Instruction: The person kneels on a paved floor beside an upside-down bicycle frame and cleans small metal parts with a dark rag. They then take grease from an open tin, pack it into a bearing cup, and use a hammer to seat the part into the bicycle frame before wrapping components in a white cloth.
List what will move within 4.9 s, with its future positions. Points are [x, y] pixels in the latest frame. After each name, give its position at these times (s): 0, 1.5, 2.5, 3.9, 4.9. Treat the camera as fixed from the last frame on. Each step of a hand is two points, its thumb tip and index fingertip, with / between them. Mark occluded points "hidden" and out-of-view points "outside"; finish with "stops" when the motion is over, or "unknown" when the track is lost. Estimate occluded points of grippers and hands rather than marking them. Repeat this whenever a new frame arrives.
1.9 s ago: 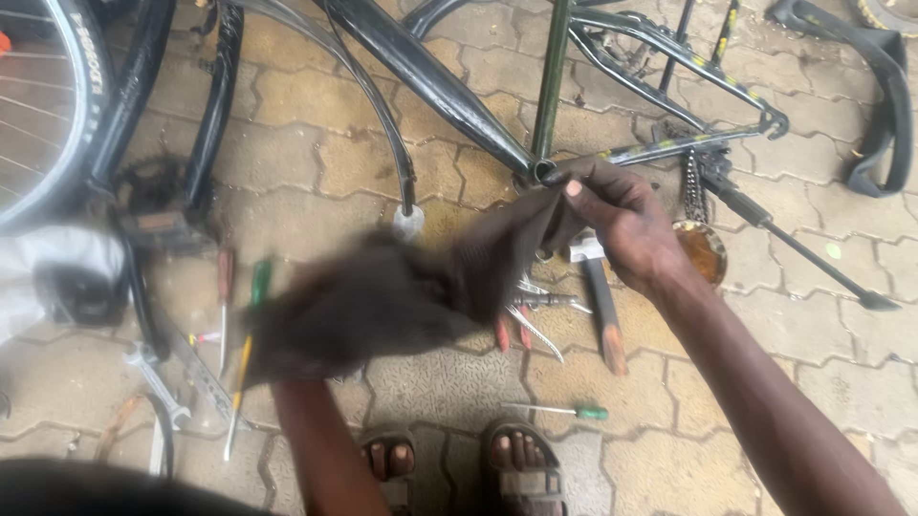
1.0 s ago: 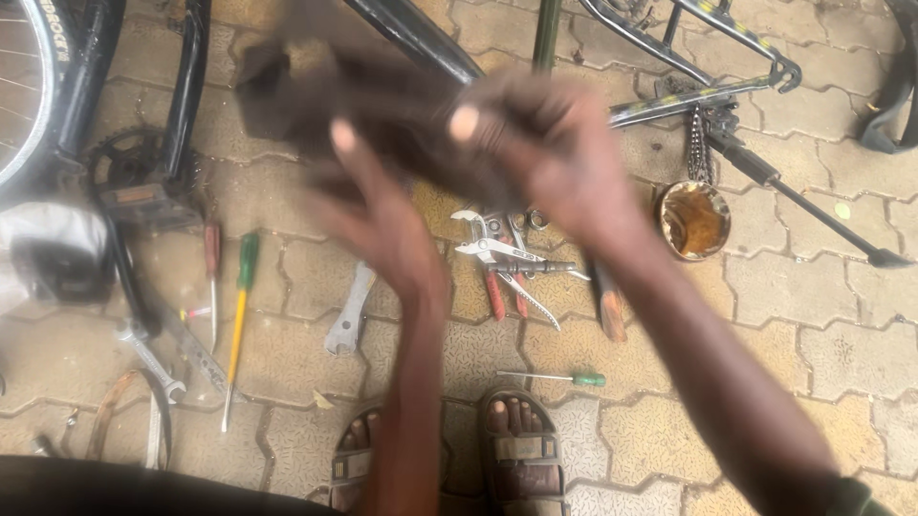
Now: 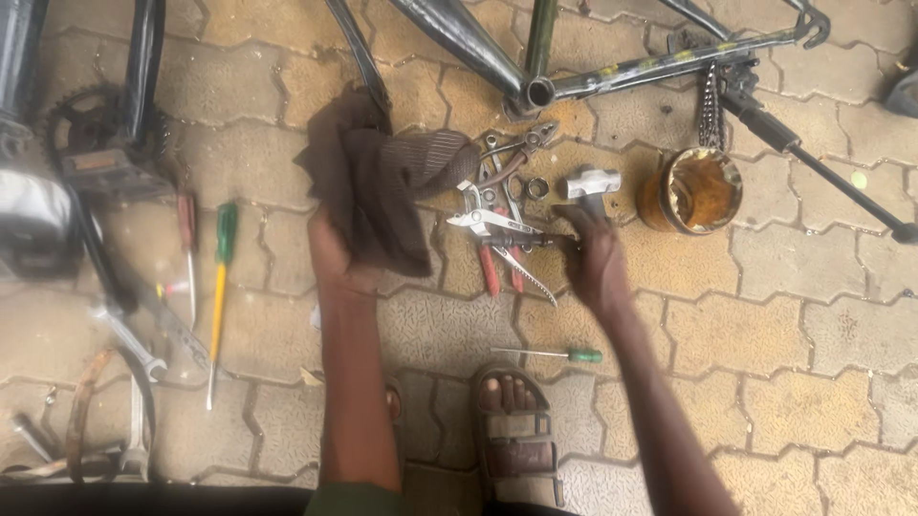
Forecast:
dark brown rag: [376, 179] [420, 210] [489, 247] [503, 216] [534, 215]
dark steel axle spindle: [531, 239] [440, 106] [473, 180] [515, 153] [538, 175]
left hand: [335, 185]/[359, 161] [414, 147]/[430, 153] [437, 196]/[448, 170] [473, 165]/[479, 191] [499, 196]/[525, 227]
right hand: [558, 238]/[548, 213] [504, 197]/[500, 185] [497, 209]/[493, 159] [557, 172]/[528, 161] [558, 155]/[542, 153]

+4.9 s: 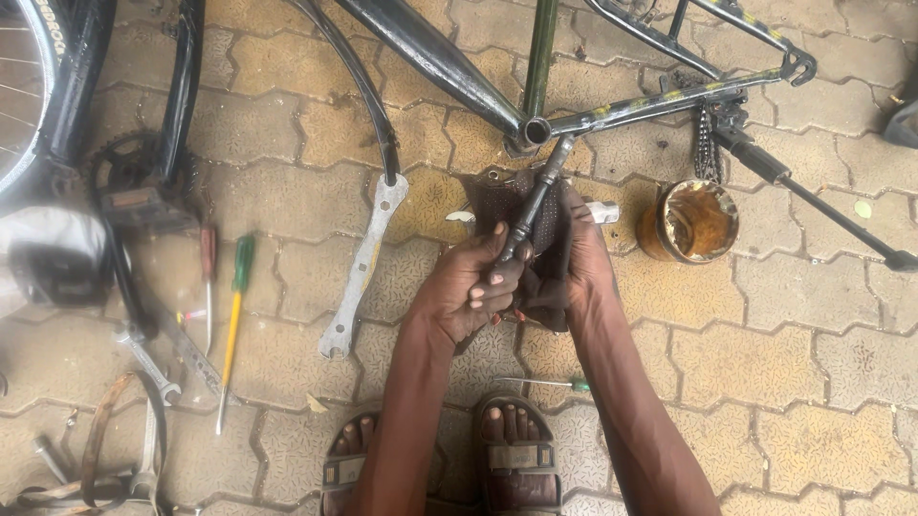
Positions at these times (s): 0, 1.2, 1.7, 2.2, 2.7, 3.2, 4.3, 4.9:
dark brown rag: [534, 244] [534, 202] [506, 186] [515, 187] [498, 191] [502, 242] [481, 288] [479, 299]
dark steel axle spindle: [534, 205] [521, 177] [542, 196] [559, 181] [538, 202] [522, 221] [488, 226] [483, 231]
left hand: [498, 225]/[523, 254] [505, 226]/[499, 226] [525, 237]/[513, 239] [524, 233]/[528, 254] [505, 240]/[530, 256] [481, 200]/[488, 204] [481, 182]/[478, 181] [469, 180]/[474, 176]
right hand: [555, 186]/[540, 184] [542, 225]/[547, 221] [547, 214]/[539, 209] [550, 208]/[544, 200] [543, 215]/[535, 214] [536, 217]/[529, 217] [514, 244]/[502, 235] [523, 254]/[498, 254]

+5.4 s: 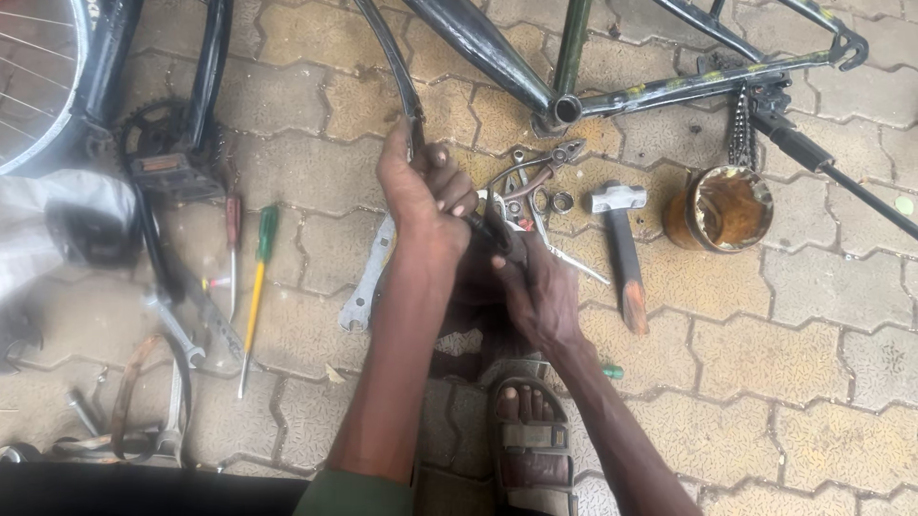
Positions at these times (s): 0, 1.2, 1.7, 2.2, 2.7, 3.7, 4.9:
dark brown rag: [480, 280] [490, 297] [510, 284] [504, 352] [521, 253] [498, 318] [475, 315]
dark steel axle spindle: [485, 222] [442, 232] [470, 236] [479, 246] [486, 224] [483, 247] [461, 234]
left hand: [398, 116]/[434, 161] [351, 78]/[370, 132] [422, 94]/[436, 147] [433, 91]/[442, 154] [465, 113]/[466, 157] [461, 98]/[448, 140] [393, 111]/[401, 118]
right hand: [499, 255]/[514, 244] [535, 278]/[524, 272] [494, 285]/[488, 274] [506, 253]/[486, 254] [492, 269]/[495, 254] [540, 272]/[520, 271] [543, 279]/[546, 283]

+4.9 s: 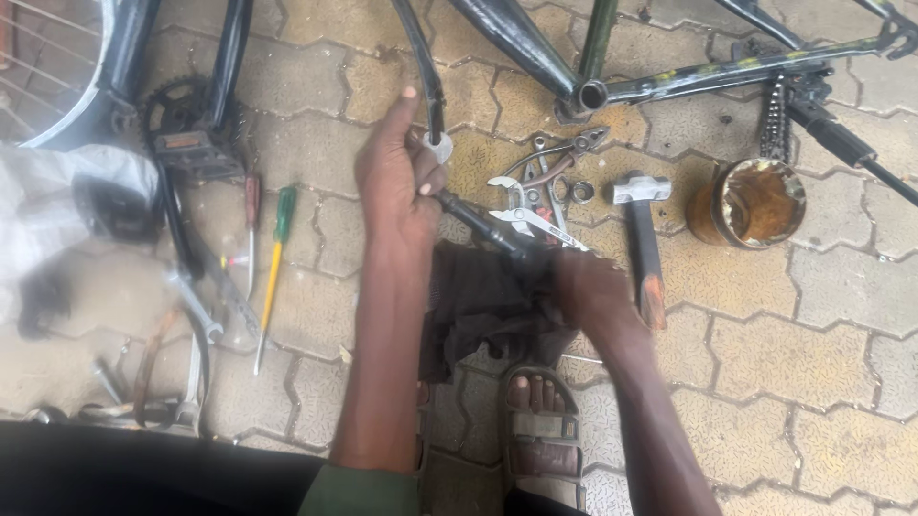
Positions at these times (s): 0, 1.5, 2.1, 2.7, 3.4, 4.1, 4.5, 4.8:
dark brown rag: [488, 304] [502, 264] [496, 284] [534, 263] [476, 216] [492, 216] [490, 216] [500, 210]
dark steel axle spindle: [476, 222] [574, 211] [535, 231] [646, 145] [500, 201] [528, 206] [531, 203] [543, 188]
left hand: [412, 93]/[420, 101] [459, 190]/[477, 192] [477, 239]/[489, 225] [499, 229]/[496, 213] [524, 191]/[528, 187] [504, 177]/[521, 161] [509, 170]/[525, 175] [517, 145]/[529, 160]
right hand: [558, 271]/[561, 275] [574, 248]/[569, 229] [552, 266]/[543, 254] [640, 196]/[639, 175] [522, 235]/[524, 198] [553, 231]/[529, 243] [567, 223]/[539, 236] [546, 226]/[554, 204]

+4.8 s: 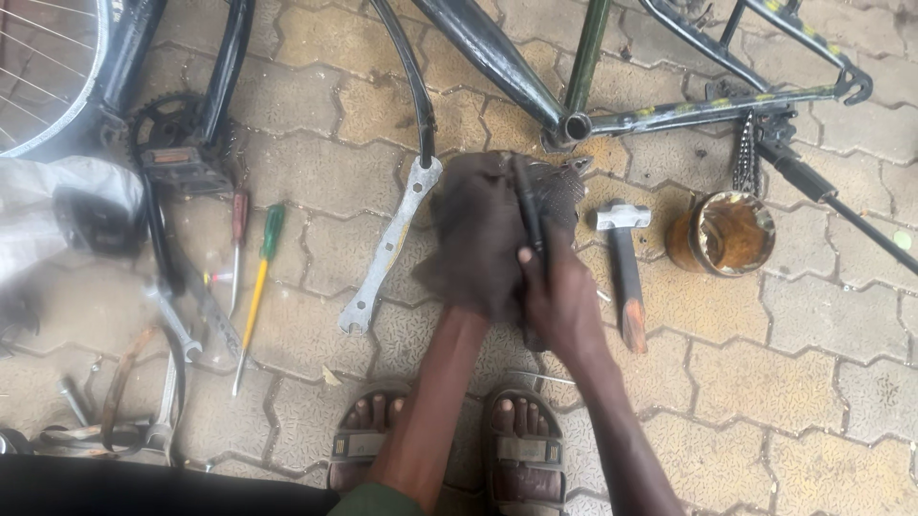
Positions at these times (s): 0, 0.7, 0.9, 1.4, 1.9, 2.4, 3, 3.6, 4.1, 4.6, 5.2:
dark brown rag: [488, 232] [481, 230] [484, 231] [482, 215] [484, 219] [477, 224] [483, 212] [475, 223] [464, 226] [428, 203] [410, 198]
dark steel axle spindle: [529, 212] [511, 216] [511, 233] [521, 210] [519, 221] [513, 213] [513, 220] [498, 250] [494, 242] [601, 287] hidden
left hand: [505, 171]/[516, 185] [493, 195]/[496, 178] [495, 205]/[499, 187] [503, 193]/[494, 169] [504, 183]/[516, 194] [485, 174]/[488, 178] [489, 202]/[500, 195] [475, 197]/[487, 189] [459, 179]/[466, 168] [421, 163]/[432, 157] [448, 187]/[445, 182]
right hand: [532, 249]/[540, 227] [547, 247]/[510, 249] [544, 251]/[515, 253] [537, 242]/[535, 224] [534, 239]/[527, 228] [544, 238]/[511, 244] [527, 249]/[533, 223] [500, 269]/[511, 248] [539, 267]/[519, 280] [624, 296]/[630, 290] [564, 233]/[567, 222]

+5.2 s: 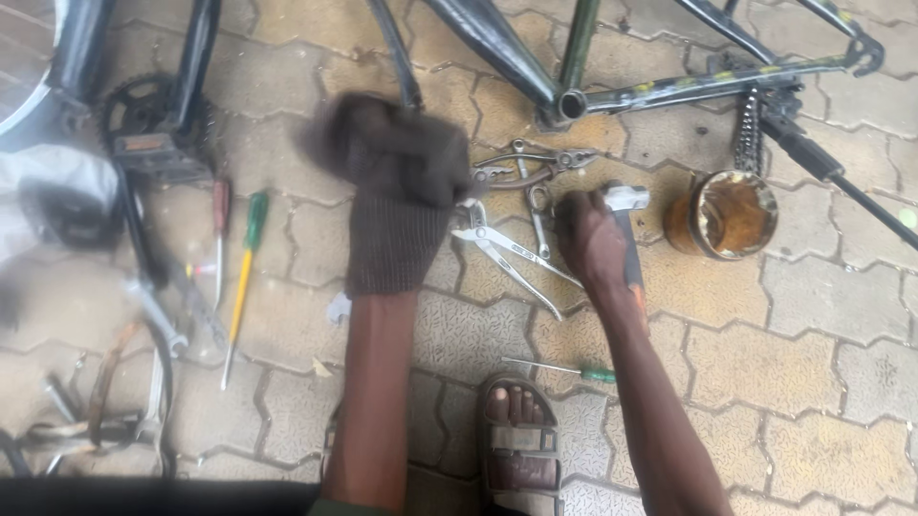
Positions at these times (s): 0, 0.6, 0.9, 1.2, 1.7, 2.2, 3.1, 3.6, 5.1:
dark brown rag: [399, 183] [396, 194] [446, 205] [448, 215] [439, 185] [462, 212] [456, 214] [470, 231] [459, 228]
round metal bearing cup: [571, 205] [614, 155] [528, 166] [517, 172] [490, 137] [512, 163] [520, 180] [504, 159] [525, 180]
left hand: [438, 172]/[435, 166] [502, 135]/[459, 72] [527, 204]/[523, 157] [505, 191]/[491, 156] [492, 191]/[480, 166] [467, 186]/[455, 157] [497, 210]/[489, 180] [492, 217]/[485, 189] [486, 231]/[482, 204]
right hand: [560, 216]/[563, 205] [591, 181]/[614, 139] [532, 193]/[540, 138] [535, 201]/[555, 139] [543, 242]/[472, 256] [594, 219]/[587, 197] [518, 237]/[522, 197] [570, 243]/[570, 225] [555, 246]/[510, 237]

